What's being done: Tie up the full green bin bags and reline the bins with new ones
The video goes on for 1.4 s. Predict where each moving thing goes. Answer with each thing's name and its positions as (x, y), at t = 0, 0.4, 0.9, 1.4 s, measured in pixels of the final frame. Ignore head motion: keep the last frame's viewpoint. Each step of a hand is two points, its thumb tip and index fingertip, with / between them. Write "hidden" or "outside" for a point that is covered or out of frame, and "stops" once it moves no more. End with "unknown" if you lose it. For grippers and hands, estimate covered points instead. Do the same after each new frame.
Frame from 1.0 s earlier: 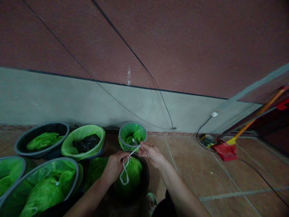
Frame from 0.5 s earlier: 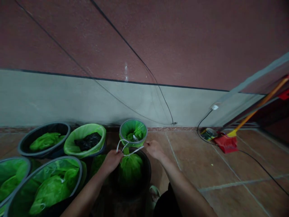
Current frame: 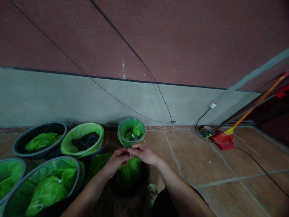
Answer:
left hand: (132, 158)/(132, 157) (131, 152)/(128, 157) (126, 152)/(128, 151) (123, 148)/(121, 157)
right hand: (128, 150)/(133, 157) (129, 143)/(126, 151) (124, 160)/(123, 148) (125, 156)/(122, 151)

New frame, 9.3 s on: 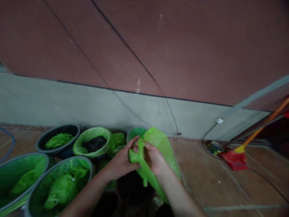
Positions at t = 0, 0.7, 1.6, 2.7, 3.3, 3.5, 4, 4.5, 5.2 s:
empty light green bin bag: (156, 158) (139, 161) (168, 160) (178, 173) (185, 169) (187, 166) (180, 155) (171, 160) (168, 160)
left hand: (144, 166)/(142, 138) (122, 151)/(119, 154) (140, 152)/(141, 156) (139, 151)/(139, 151) (135, 150)/(132, 153) (136, 150)/(133, 154) (131, 150)/(129, 152) (139, 152)/(137, 151) (136, 152)/(136, 146)
right hand: (139, 140)/(136, 145) (156, 154)/(153, 155) (146, 149)/(146, 150) (141, 158)/(138, 159) (159, 147)/(156, 142) (142, 155)/(140, 148) (138, 168)/(131, 155) (140, 157)/(139, 151) (140, 157)/(138, 154)

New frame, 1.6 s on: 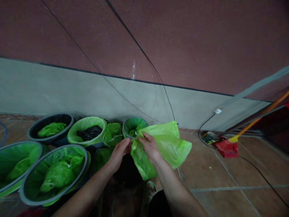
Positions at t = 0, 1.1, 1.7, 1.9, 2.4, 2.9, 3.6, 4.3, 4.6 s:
empty light green bin bag: (160, 148) (169, 159) (177, 156) (179, 153) (173, 143) (164, 148) stops
left hand: (131, 140)/(133, 144) (130, 139)/(131, 139) (127, 138)/(124, 141) (128, 138)/(125, 142) (124, 138)/(122, 140) (131, 140)/(130, 139) (129, 140)/(129, 134) (126, 142)/(128, 138) (129, 140)/(132, 140)
right hand: (138, 137)/(138, 138) (134, 146)/(131, 147) (152, 135)/(150, 130) (134, 143)/(132, 136) (131, 155)/(124, 143) (133, 145)/(132, 139) (132, 145)/(131, 142) (143, 140)/(139, 140) (138, 140)/(135, 132)

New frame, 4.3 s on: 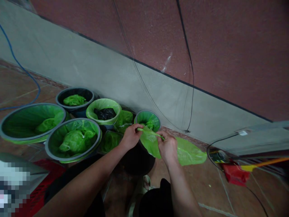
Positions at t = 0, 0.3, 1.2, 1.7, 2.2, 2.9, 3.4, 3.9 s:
empty light green bin bag: (178, 149) (181, 151) (169, 152) (192, 158) (187, 156) (171, 152) (161, 148) (146, 137)
left hand: (142, 133)/(145, 129) (146, 131)/(148, 133) (153, 152)/(152, 152) (132, 156)/(135, 157) (147, 154)/(151, 153) (129, 138)/(128, 141) (122, 127)/(123, 125) (111, 111)/(110, 108)
right hand: (159, 136)/(155, 135) (156, 135)/(155, 126) (189, 129)/(188, 129) (266, 143)/(268, 147) (253, 139)/(253, 143) (224, 139)/(225, 141) (211, 141)/(211, 145) (197, 135)/(198, 138)

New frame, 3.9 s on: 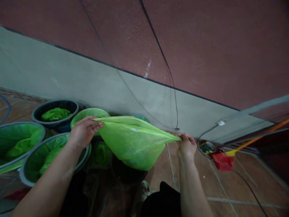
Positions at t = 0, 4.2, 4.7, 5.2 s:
empty light green bin bag: (135, 142) (131, 158) (130, 162) (132, 160)
left hand: (97, 122)/(96, 119) (108, 146)/(107, 149) (117, 146)/(120, 139) (126, 139)/(126, 141)
right hand: (182, 133)/(184, 135) (154, 173)/(151, 171) (143, 151)/(144, 146) (143, 146)/(143, 146)

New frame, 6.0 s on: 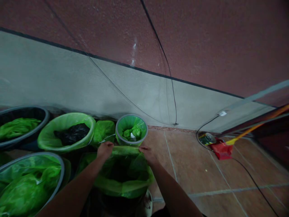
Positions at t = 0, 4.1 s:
empty light green bin bag: (124, 171) (124, 181)
left hand: (113, 145)/(114, 145) (115, 202)/(115, 210)

